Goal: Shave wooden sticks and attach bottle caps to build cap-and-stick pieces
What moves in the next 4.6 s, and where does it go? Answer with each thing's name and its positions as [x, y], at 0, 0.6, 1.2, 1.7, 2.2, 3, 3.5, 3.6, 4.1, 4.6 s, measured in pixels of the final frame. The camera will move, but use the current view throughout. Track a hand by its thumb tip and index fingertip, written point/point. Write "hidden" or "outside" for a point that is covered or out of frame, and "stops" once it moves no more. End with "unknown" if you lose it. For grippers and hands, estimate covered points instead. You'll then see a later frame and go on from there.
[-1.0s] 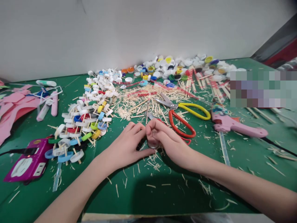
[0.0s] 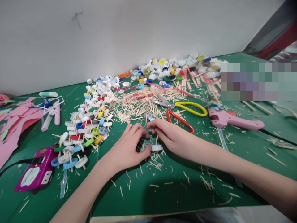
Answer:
white bottle cap: [157, 147] [156, 147] [152, 138] [149, 139] [151, 140] [150, 141] [149, 140] stops
short shaved wooden stick: [157, 140] [157, 139] hidden hidden [152, 134] hidden hidden hidden hidden hidden
left hand: [149, 145]/[149, 141] [156, 150]/[152, 147] [150, 135]/[147, 139] [149, 135]/[147, 141] [151, 135]/[146, 143] [150, 135]/[144, 143] [148, 134]/[147, 142] [147, 135]/[146, 143] [144, 133]/[146, 141] [147, 134]/[150, 138]
right hand: [155, 130]/[149, 132] [155, 129]/[148, 131] [154, 133]/[148, 133] [152, 138]/[151, 143] [153, 122]/[148, 128] [149, 133]/[143, 132] [150, 136]/[140, 143] [151, 135]/[144, 140] [148, 122]/[146, 129] [149, 125]/[145, 130]

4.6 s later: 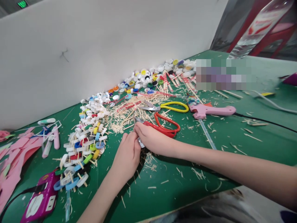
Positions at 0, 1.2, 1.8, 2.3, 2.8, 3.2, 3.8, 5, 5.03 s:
white bottle cap: [141, 142] [141, 144] [141, 142] [141, 145] [140, 145] [142, 146] [166, 129] [169, 120] [169, 120]
short shaved wooden stick: hidden hidden hidden hidden hidden hidden [165, 128] [169, 120] [170, 120]
left hand: [136, 139]/[141, 142] [135, 140]/[139, 145] [135, 140]/[138, 142] [136, 141]/[139, 143] [135, 141]/[138, 144] [138, 143]/[140, 145] [168, 133]/[164, 125] [171, 122]/[166, 121] [171, 122]/[167, 121]
right hand: [138, 130]/[136, 136] [134, 131]/[136, 136] [133, 132]/[136, 137] [134, 132]/[136, 138] [135, 137]/[134, 138] [132, 139]/[134, 136] [163, 112]/[162, 119] [220, 115]/[215, 102] [218, 115]/[213, 103]

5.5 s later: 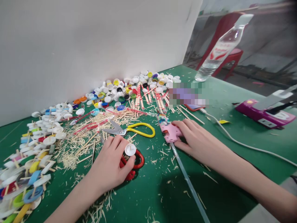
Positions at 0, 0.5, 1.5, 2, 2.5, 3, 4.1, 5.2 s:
pink hot glue gun: [172, 132] [175, 134] [179, 140] [181, 143] [173, 147] [172, 145] [172, 143] hidden
left hand: [132, 154]/[128, 152] [132, 154]/[129, 148] [133, 151]/[124, 148] [133, 153]/[122, 150] stops

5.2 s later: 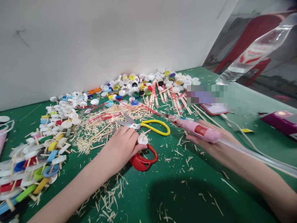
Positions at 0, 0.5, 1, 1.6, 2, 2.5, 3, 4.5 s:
white bottle cap: [143, 140] [126, 132] [112, 140] [104, 148] [102, 146] hidden hidden hidden
short shaved wooden stick: [144, 139] [126, 132] [112, 139] hidden hidden hidden hidden hidden
left hand: [145, 145]/[134, 144] [129, 138]/[119, 138] [115, 144]/[105, 150] [109, 149]/[101, 157] [107, 148]/[99, 156] [101, 151]/[97, 159] [102, 151]/[99, 158] [103, 155]/[103, 164]

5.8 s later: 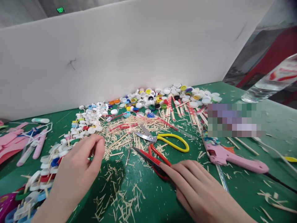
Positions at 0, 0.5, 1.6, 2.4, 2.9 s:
red utility knife: [153, 162] [154, 162] [155, 158] [155, 169] [160, 176]
left hand: [104, 144]/[104, 146] [108, 148]/[108, 150] [97, 140]/[98, 142] [105, 144]/[110, 144] [107, 147]/[112, 146]
right hand: [177, 182]/[160, 165] [178, 177]/[163, 163] [177, 170]/[167, 157] [173, 176]/[159, 165] [167, 185]/[165, 182]

